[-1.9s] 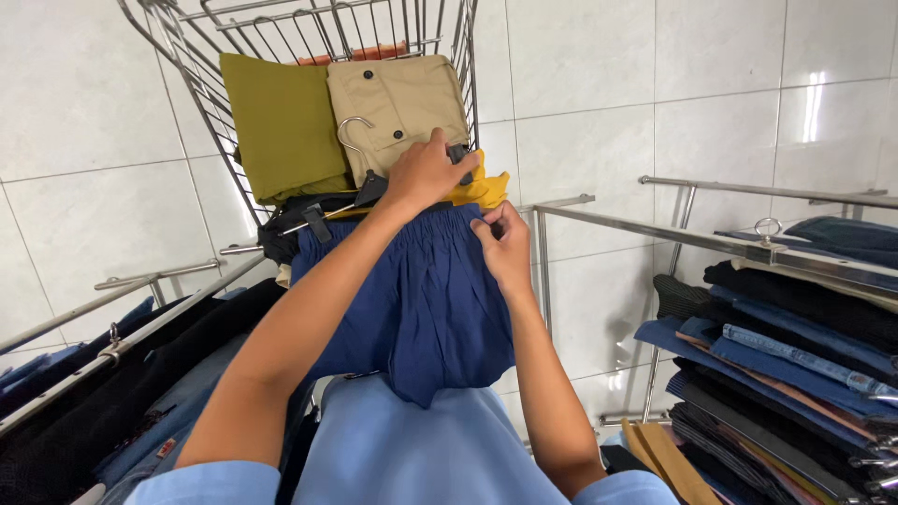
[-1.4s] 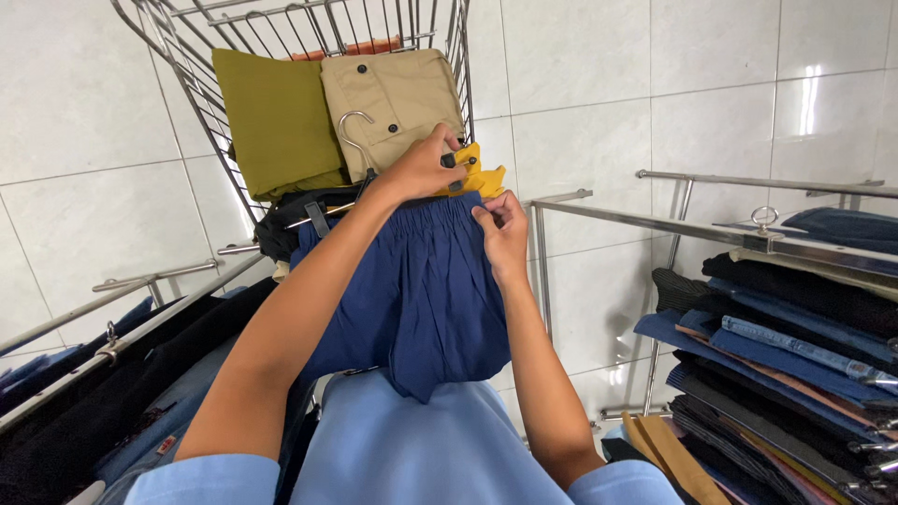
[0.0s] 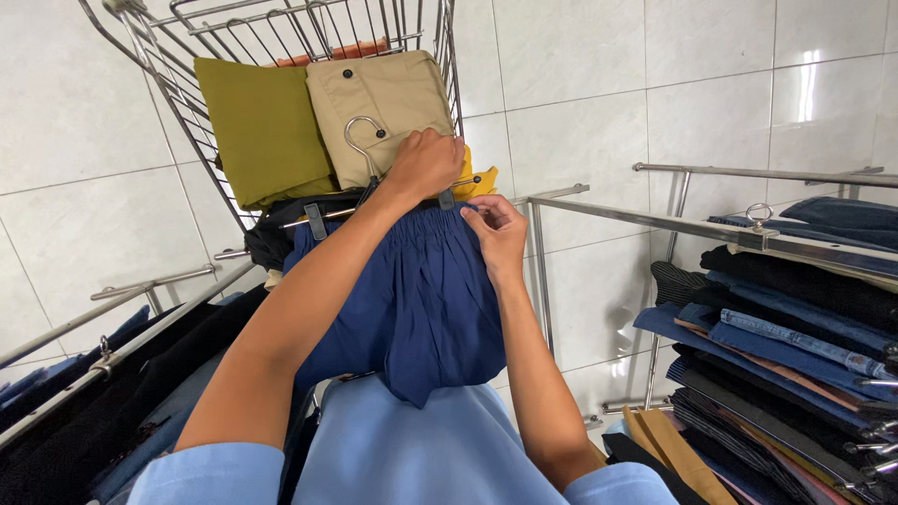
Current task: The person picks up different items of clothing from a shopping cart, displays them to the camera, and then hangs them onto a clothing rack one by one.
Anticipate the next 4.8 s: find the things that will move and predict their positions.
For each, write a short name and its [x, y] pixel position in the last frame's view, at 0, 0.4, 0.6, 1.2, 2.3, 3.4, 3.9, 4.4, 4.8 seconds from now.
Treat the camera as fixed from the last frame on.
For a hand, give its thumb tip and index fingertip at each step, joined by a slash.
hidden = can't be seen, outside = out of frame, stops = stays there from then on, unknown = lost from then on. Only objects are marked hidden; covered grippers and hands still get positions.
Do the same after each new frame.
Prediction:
navy blue shorts: [414, 295] [413, 295] [411, 294] [384, 299] [471, 451] outside outside outside outside
black and metal clip hanger: [375, 191] [375, 190] [374, 193] [381, 188] [567, 395] outside outside outside outside
left hand: [463, 143]/[444, 163] [465, 148]/[447, 166] [467, 158]/[446, 174] [313, 215]/[298, 205] [506, 489]/[516, 450] [539, 481]/[532, 474] outside outside outside
right hand: [458, 209]/[469, 201] [458, 205]/[468, 198] [459, 204]/[469, 199] [389, 191]/[396, 180] [584, 435]/[592, 420] outside outside outside outside

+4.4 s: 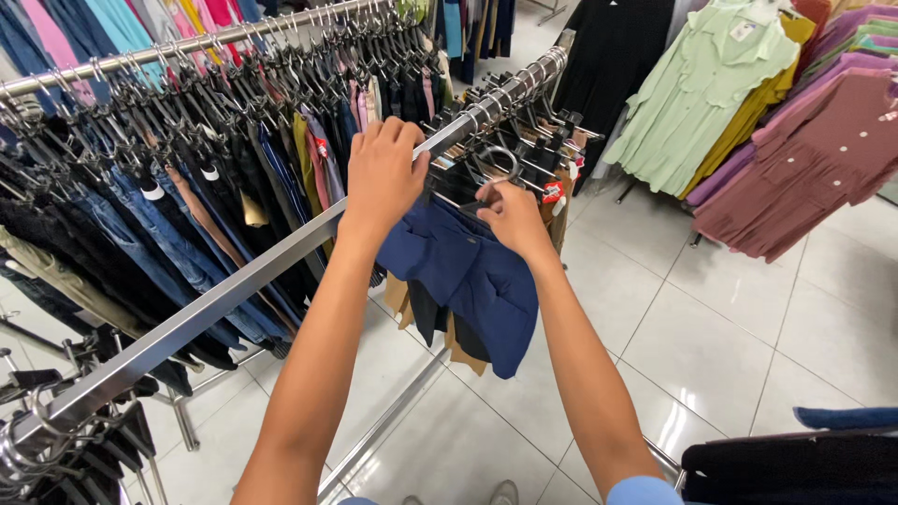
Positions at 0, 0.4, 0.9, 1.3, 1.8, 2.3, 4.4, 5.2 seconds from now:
navy blue shorts: [463, 274] [451, 255] stops
black and metal clip hanger: [474, 208] [454, 175] [445, 177] [460, 188] stops
left hand: [424, 157]/[418, 145] [419, 167]/[424, 150] [419, 159]/[416, 148] [418, 272]/[419, 268] [445, 262]/[423, 259] [433, 283]/[415, 287] outside [14, 490]/outside
right hand: [477, 213]/[477, 200] [455, 178]/[459, 165] [458, 176]/[460, 168] [489, 275]/[514, 267] [504, 288]/[519, 284] [505, 308]/[518, 305] [469, 441]/[477, 452] [239, 483]/[224, 482]

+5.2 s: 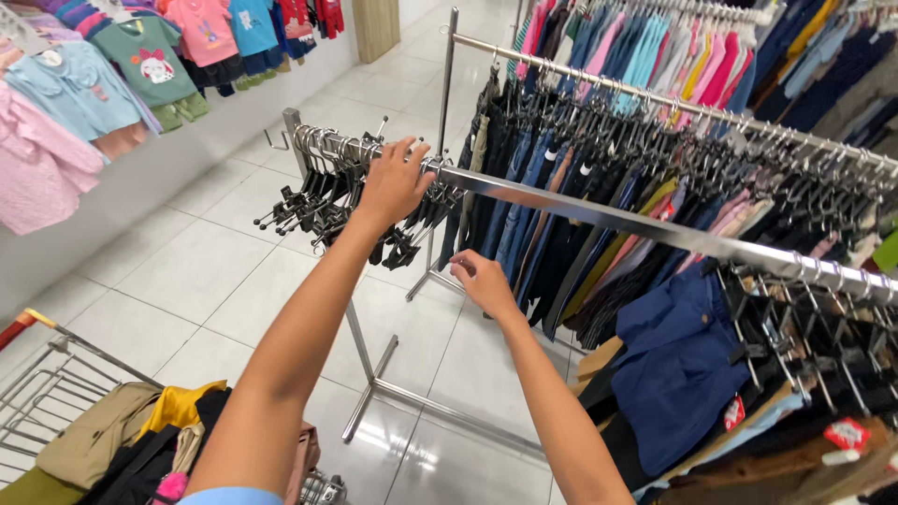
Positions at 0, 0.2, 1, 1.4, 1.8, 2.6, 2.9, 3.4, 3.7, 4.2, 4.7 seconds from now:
black and metal clip hanger: hidden hidden [444, 221] [447, 223] [447, 226] [463, 282] [430, 362] outside [191, 493] [84, 456] [50, 460]
left hand: [432, 174]/[427, 147] [432, 169]/[429, 148] [429, 176]/[424, 163] [427, 177]/[423, 164] [429, 177]/[423, 163] [428, 179]/[412, 148] [404, 379]/[400, 378] outside outside outside outside
right hand: [451, 270]/[449, 263] [451, 249]/[449, 242] [441, 230]/[448, 209] [443, 231]/[451, 207] [439, 233]/[450, 209] [458, 300]/[455, 272] [425, 382]/[424, 355] [262, 494]/[265, 485] [193, 479]/[199, 469] [88, 450]/[100, 446] [82, 455]/[68, 443]

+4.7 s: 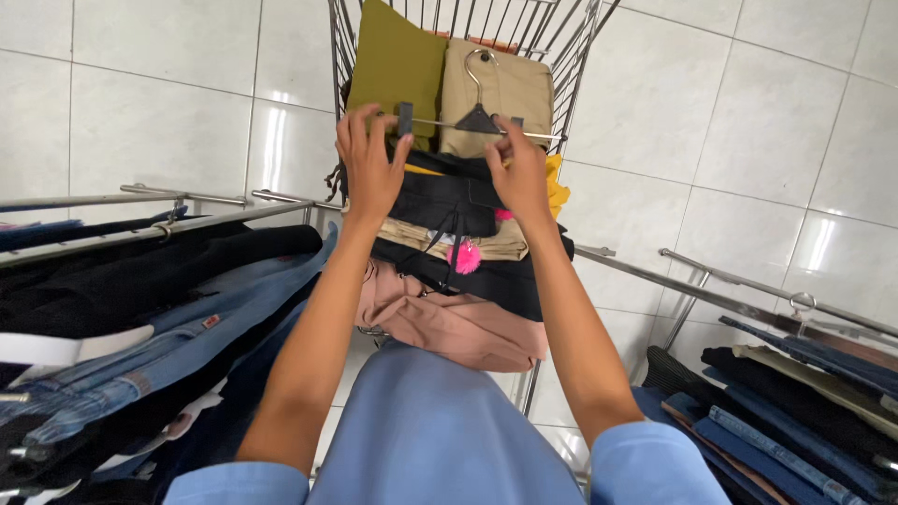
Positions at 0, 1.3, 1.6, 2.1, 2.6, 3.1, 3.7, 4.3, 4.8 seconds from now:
dusty pink shorts: [449, 323] [440, 347] [438, 372] [442, 400] [433, 492] outside outside outside outside
left hand: [409, 134]/[394, 130] [429, 373]/[431, 341] [417, 388]/[425, 371] [417, 434]/[429, 427] outside outside/[388, 503] outside outside outside
right hand: [486, 150]/[495, 121] [481, 413]/[475, 394] [501, 452]/[496, 436] [521, 466]/[515, 440] [500, 464]/[498, 441] outside outside outside outside

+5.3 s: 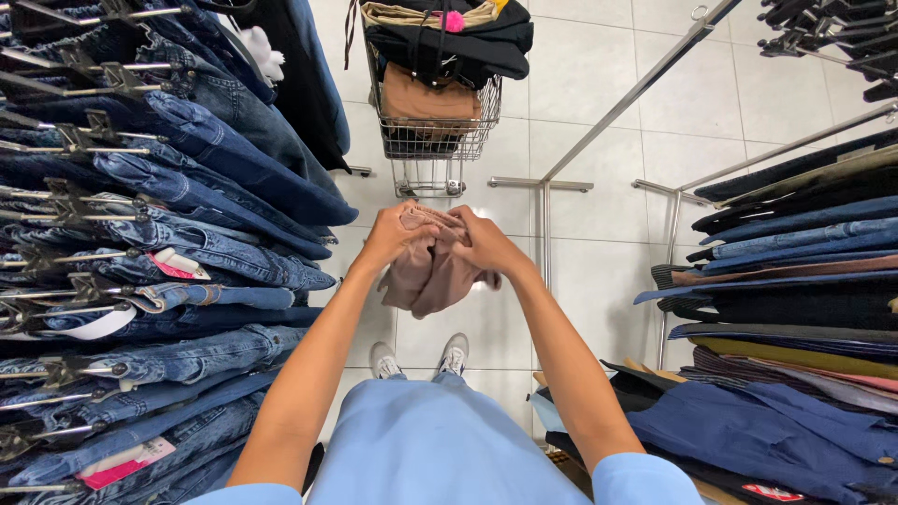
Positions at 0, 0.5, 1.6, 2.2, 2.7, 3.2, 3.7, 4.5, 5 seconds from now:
dusty pink shorts: [435, 260] [430, 255] [462, 225] [447, 120] outside [439, 24] [431, 27] outside [432, 1]
left hand: [442, 232]/[425, 224] [421, 224]/[416, 223] [407, 207]/[402, 200] [397, 74]/[394, 64] outside outside outside outside outside
right hand: [456, 251]/[447, 219] [459, 259]/[448, 236] [515, 196]/[509, 187] [510, 49]/[504, 40] outside outside outside outside outside

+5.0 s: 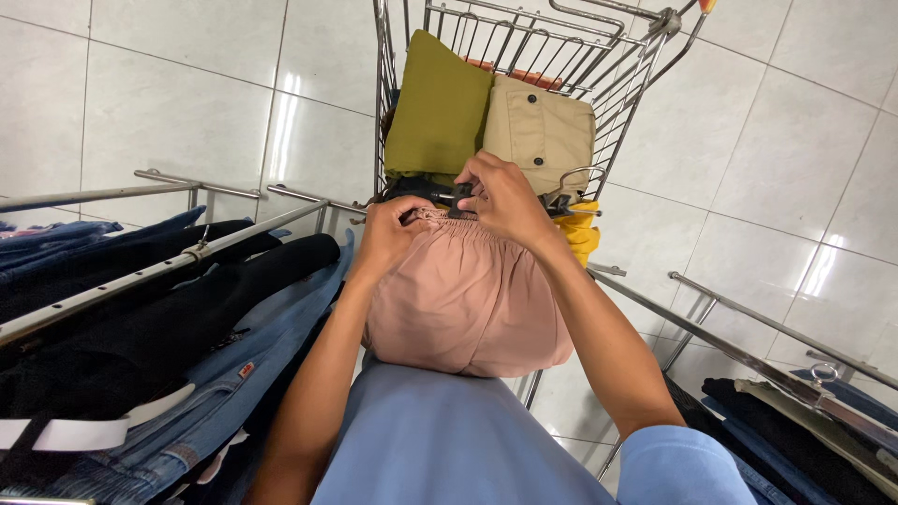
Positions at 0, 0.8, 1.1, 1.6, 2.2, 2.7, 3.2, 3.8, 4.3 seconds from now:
black and metal clip hanger: [536, 208] [528, 215] [523, 203] [517, 204] [506, 201] [519, 196] [523, 199] [518, 195] [515, 195]
dusty pink shorts: [467, 297] [464, 300] [467, 294] [486, 295] [489, 298] [493, 295] stops
left hand: [435, 224]/[437, 207] [441, 222]/[430, 212] [432, 221]/[422, 196] [548, 194]/[545, 186] [554, 215]/[551, 197] [578, 208]/[558, 195] [609, 191]/[565, 204] [603, 166]/[560, 189] [600, 161]/[559, 185]
right hand: [456, 205]/[462, 182] [448, 214]/[450, 193] [448, 211]/[446, 177] [547, 238]/[551, 237] [545, 253]/[559, 248] [544, 248]/[565, 238] [557, 258]/[573, 243] [565, 255]/[576, 246] [571, 245]/[583, 241]

